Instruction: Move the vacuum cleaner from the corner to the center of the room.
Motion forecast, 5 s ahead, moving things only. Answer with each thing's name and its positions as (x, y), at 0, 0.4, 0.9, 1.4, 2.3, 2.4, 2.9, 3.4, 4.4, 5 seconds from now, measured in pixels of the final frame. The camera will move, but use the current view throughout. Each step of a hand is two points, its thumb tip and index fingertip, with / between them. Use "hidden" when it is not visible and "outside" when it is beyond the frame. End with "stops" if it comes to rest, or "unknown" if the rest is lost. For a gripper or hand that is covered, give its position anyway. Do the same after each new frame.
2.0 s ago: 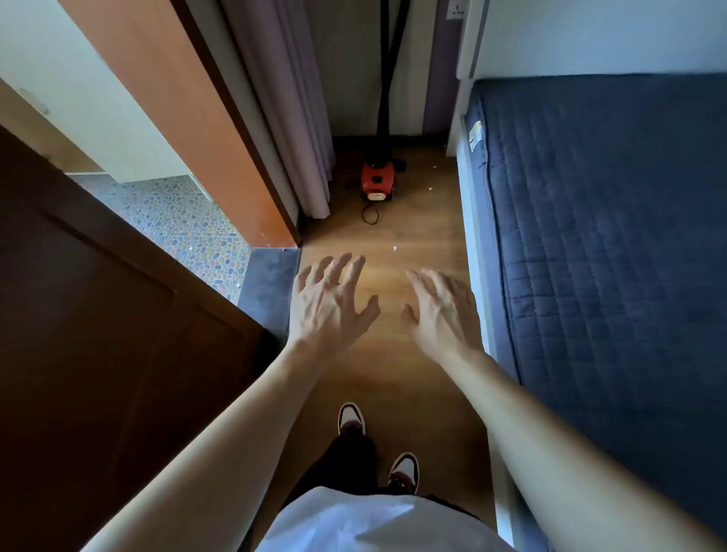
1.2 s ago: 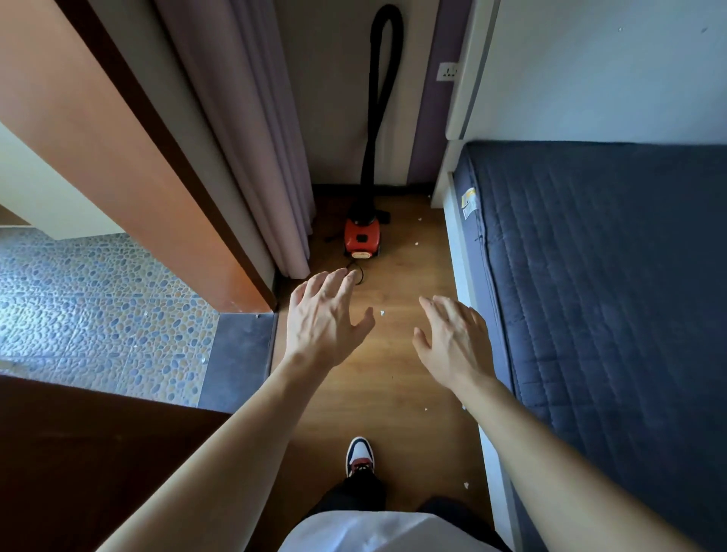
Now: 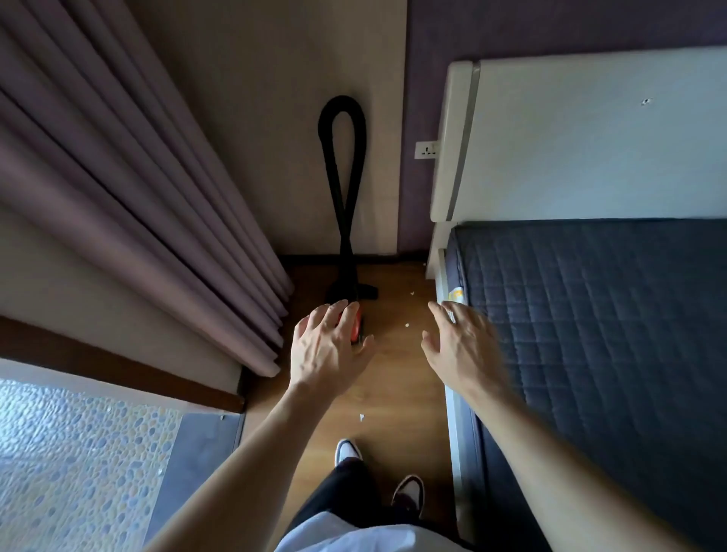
red and black vacuum cleaner: (354, 319) (354, 319) (354, 319) (354, 319) (354, 319) (354, 319) (354, 319) (344, 318) (347, 310) (328, 292)
left hand: (368, 337)/(351, 308) (353, 273)/(339, 254) (321, 202)/(306, 190) (318, 196)/(297, 194) (344, 254)/(330, 256) (346, 260)/(331, 259) (348, 281)/(336, 282) (342, 287)/(334, 289) (343, 275)/(342, 279) (323, 251)/(323, 258)
right hand: (427, 337)/(435, 309) (402, 278)/(408, 256) (357, 202)/(358, 184) (346, 187)/(341, 174) (357, 239)/(351, 223) (358, 244)/(353, 227) (349, 250)/(345, 236) (339, 251)/(337, 243) (337, 247)/(341, 247) (313, 223)/(318, 218)

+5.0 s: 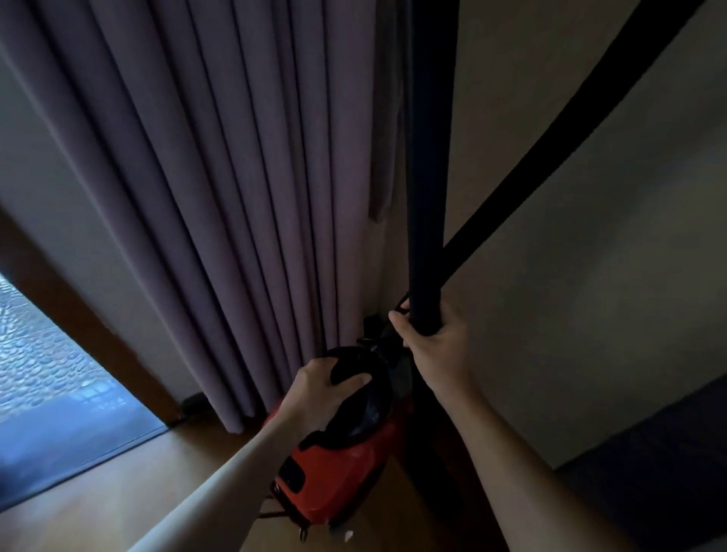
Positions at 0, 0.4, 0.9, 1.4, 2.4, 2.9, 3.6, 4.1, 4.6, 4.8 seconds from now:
red and black vacuum cleaner: (338, 435) (234, 300) outside outside hidden hidden hidden hidden hidden hidden
left hand: (367, 376)/(356, 385) (286, 199)/(279, 214) outside outside unknown
right hand: (392, 316)/(404, 315) (327, 83)/(339, 81) outside unknown

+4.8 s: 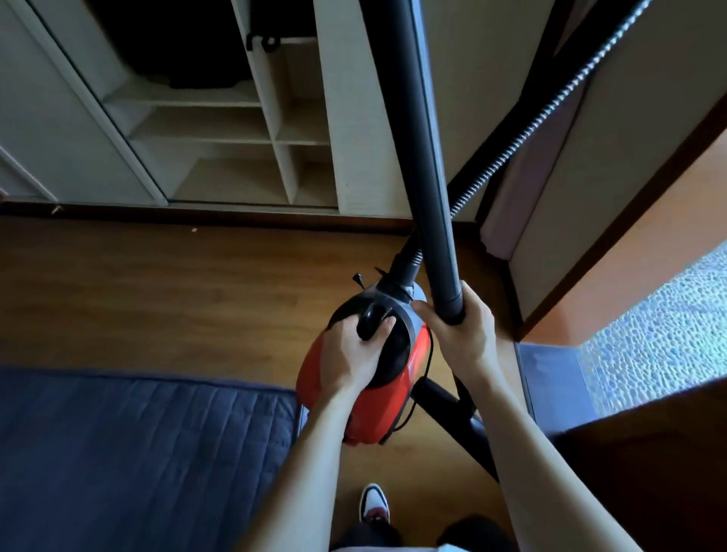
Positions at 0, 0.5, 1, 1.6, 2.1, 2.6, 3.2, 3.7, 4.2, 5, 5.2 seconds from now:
red and black vacuum cleaner: (369, 373) (360, 269) (337, 182) (251, 163) (149, 148) (78, 145) (6, 137) outside outside outside outside
left hand: (390, 316)/(376, 342) (367, 229)/(362, 241) (324, 159)/(323, 164) (233, 143)/(237, 155) (135, 129)/(142, 151) (56, 131)/(63, 137) outside outside outside outside outside
right hand: (413, 304)/(442, 311) (389, 207)/(414, 213) (342, 128)/(359, 123) (246, 117)/(255, 113) (146, 112)/(150, 101) (63, 108)/(68, 111) outside outside outside outside outside

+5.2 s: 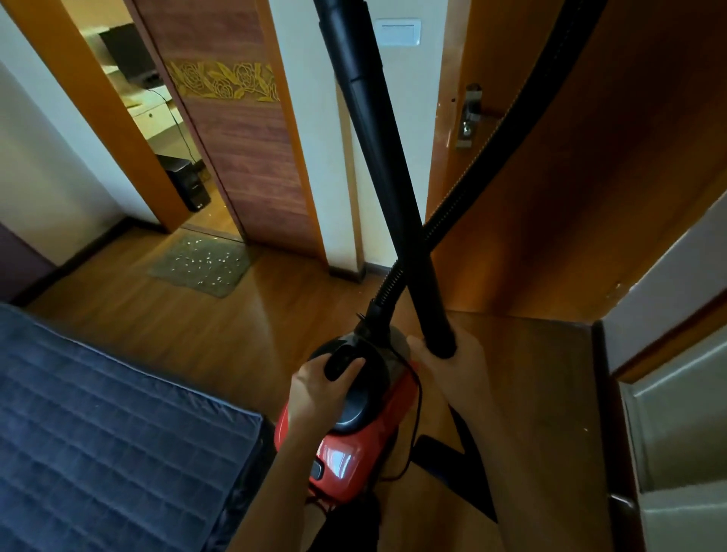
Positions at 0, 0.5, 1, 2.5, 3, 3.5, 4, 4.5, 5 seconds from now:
red and black vacuum cleaner: (352, 419) (305, 275) (267, 221) (112, 181) (59, 183) (13, 167) outside outside outside
left hand: (360, 359)/(351, 373) (313, 244)/(308, 258) (267, 197)/(263, 211) (96, 164)/(100, 176) (44, 167)/(46, 179) outside/(1, 168) outside outside outside
right hand: (409, 343)/(425, 347) (339, 224)/(344, 218) (289, 177)/(293, 171) unknown

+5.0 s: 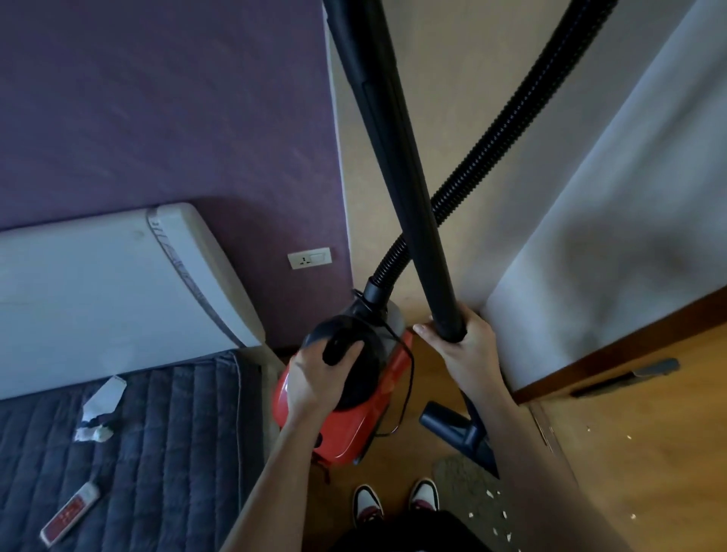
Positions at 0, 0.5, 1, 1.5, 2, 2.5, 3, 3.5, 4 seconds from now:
red and black vacuum cleaner: (344, 389) (376, 366) (392, 376) (399, 380) (409, 381) stops
left hand: (356, 342)/(346, 345) (391, 330)/(385, 336) (403, 359)/(400, 360) (410, 366)/(407, 368) (422, 366)/(416, 370) (429, 362)/(426, 361) (433, 360)/(429, 357) (433, 362)/(428, 357) (426, 363)/(421, 354)
right hand: (415, 330)/(431, 328) (444, 309)/(451, 310) (450, 331)/(456, 334) (450, 331)/(454, 335) (456, 328)/(460, 329) (469, 325)/(475, 327) (472, 326)/(483, 322) (471, 332)/(483, 328) (461, 373)/(473, 371)

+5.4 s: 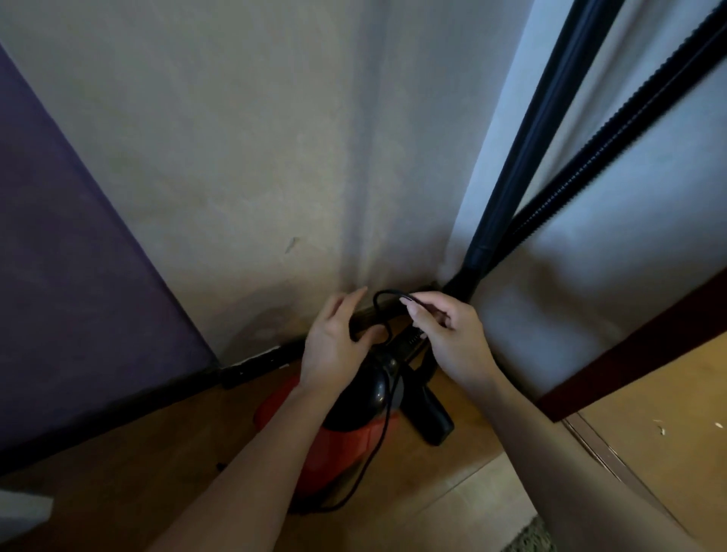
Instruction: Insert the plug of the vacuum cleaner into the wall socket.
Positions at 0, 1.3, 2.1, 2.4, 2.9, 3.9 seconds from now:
black power plug with cord: (386, 298) (329, 449) (307, 414) (300, 264) (215, 246) outside
left hand: (380, 329)/(364, 292) (331, 441)/(345, 413) (326, 494)/(342, 452) (254, 398)/(267, 368) (195, 257)/(221, 263) outside
right hand: (412, 305)/(398, 300) (340, 340)/(374, 353) (284, 383)/(288, 399) (281, 346)/(278, 354) (220, 402)/(215, 392) outside

